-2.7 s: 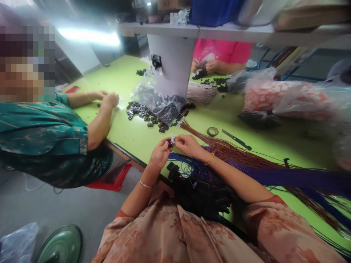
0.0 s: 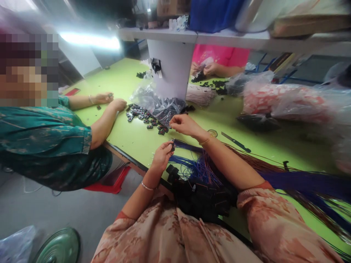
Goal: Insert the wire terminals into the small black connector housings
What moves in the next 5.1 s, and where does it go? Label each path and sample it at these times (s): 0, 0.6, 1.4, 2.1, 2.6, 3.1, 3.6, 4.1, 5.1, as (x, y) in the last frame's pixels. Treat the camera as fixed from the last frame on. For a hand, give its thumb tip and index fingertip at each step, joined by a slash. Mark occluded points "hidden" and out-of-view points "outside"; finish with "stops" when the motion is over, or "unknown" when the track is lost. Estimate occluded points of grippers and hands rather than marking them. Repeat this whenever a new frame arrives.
small black connector housing: (173, 147) (173, 146) (172, 147) (180, 152) hidden hidden hidden hidden hidden
small black connector housing: hidden hidden hidden hidden hidden hidden (151, 138) (161, 145) (165, 148)
left hand: (173, 145)/(172, 143) (173, 145)/(172, 142) (171, 145)/(172, 142) (181, 154)/(183, 150) (174, 145)/(179, 140) (157, 139)/(160, 137) (153, 139)/(151, 135) (162, 145)/(162, 140) (166, 148)/(164, 145)
right hand: (172, 126)/(171, 128) (176, 143)/(176, 145) (177, 146)/(179, 147) (178, 139)/(180, 145) (172, 156)/(173, 157) (174, 154)/(174, 154) (174, 149)/(174, 150) (169, 147)/(171, 152) (170, 152)/(170, 155)

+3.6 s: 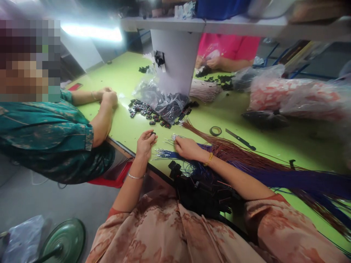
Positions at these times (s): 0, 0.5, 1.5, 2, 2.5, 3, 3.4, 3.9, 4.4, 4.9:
small black connector housing: (153, 134) (164, 141) (167, 144) (167, 145) (170, 142) (171, 143) (170, 142) (171, 142) (175, 142) (176, 143)
left hand: (156, 135)/(153, 131) (164, 141)/(164, 137) (169, 144)/(166, 141) (168, 144)/(166, 141) (170, 142)/(169, 139) (170, 142)/(170, 138) (171, 142)/(170, 139) (173, 142)/(170, 139) (176, 142)/(173, 139) (176, 142)/(174, 139)
right hand: (177, 145)/(176, 146) (172, 144)/(174, 148) (172, 148)/(173, 151) (185, 138)/(185, 139) (178, 137)/(178, 139) (177, 143)/(181, 146) (177, 143)/(181, 147) (177, 143)/(181, 147) (179, 144)/(181, 147) (195, 127)/(195, 129)

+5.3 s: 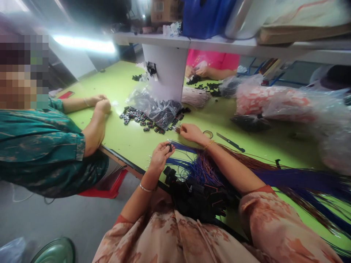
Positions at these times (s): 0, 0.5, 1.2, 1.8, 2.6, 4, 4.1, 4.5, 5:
left hand: (170, 146)/(168, 144) (168, 147)/(167, 143) (169, 147)/(168, 143) (173, 150)/(171, 146) (150, 136)/(153, 131) (161, 143)/(161, 136) (162, 144)/(162, 138) (163, 146)/(162, 141) (165, 146)/(162, 143)
right hand: (182, 132)/(181, 133) (173, 142)/(175, 145) (173, 147)/(176, 149) (175, 145)/(178, 149) (175, 152)/(176, 152) (169, 145)/(169, 147) (169, 146)/(170, 148) (168, 148)/(169, 149) (167, 150)/(168, 151)

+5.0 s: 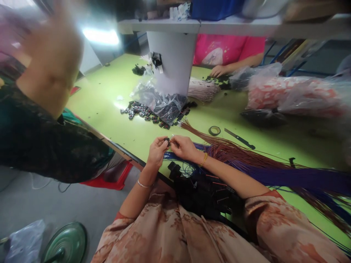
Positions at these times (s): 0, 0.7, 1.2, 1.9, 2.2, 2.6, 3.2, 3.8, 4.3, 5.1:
small black connector housing: (168, 142) (167, 145) (169, 142) (172, 143) (174, 143) (174, 143) (175, 145) stops
left hand: (169, 142)/(166, 138) (169, 144)/(168, 140) (170, 142)/(169, 139) (173, 144)/(172, 139) (174, 144)/(172, 140) (174, 143)/(172, 140) (176, 143)/(174, 141) stops
right hand: (172, 145)/(172, 147) (187, 140)/(186, 140) (178, 140)/(178, 142) (179, 146)/(179, 147) (178, 147)/(178, 148) (178, 145)/(178, 146) (193, 128)/(194, 129) (190, 127)/(191, 129) (181, 141)/(182, 141) (180, 145)/(181, 146)

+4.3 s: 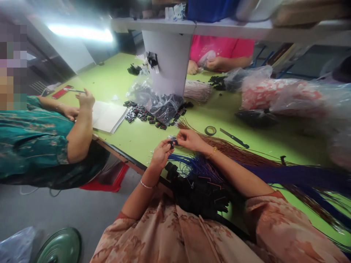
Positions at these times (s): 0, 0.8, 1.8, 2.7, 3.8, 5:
left hand: (172, 144)/(170, 141) (174, 145)/(172, 142) (171, 137)/(174, 134) (167, 149)/(169, 142) (172, 145)/(171, 141) (174, 145)/(171, 141)
right hand: (178, 142)/(178, 142) (177, 145)/(178, 147) (172, 152)/(173, 153) (176, 148)/(175, 148) (175, 147)/(177, 149) (186, 139)/(184, 136)

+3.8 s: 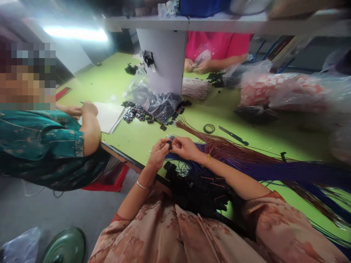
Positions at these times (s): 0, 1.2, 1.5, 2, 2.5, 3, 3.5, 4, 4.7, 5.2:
right hand: (174, 147)/(175, 149) (185, 138)/(183, 134) (177, 133)/(177, 135) (175, 143)/(181, 146) (177, 147)/(178, 147) (176, 147)/(177, 148) (179, 137)/(179, 140) (189, 122)/(188, 123) (175, 125)/(174, 126) (180, 144)/(180, 145)

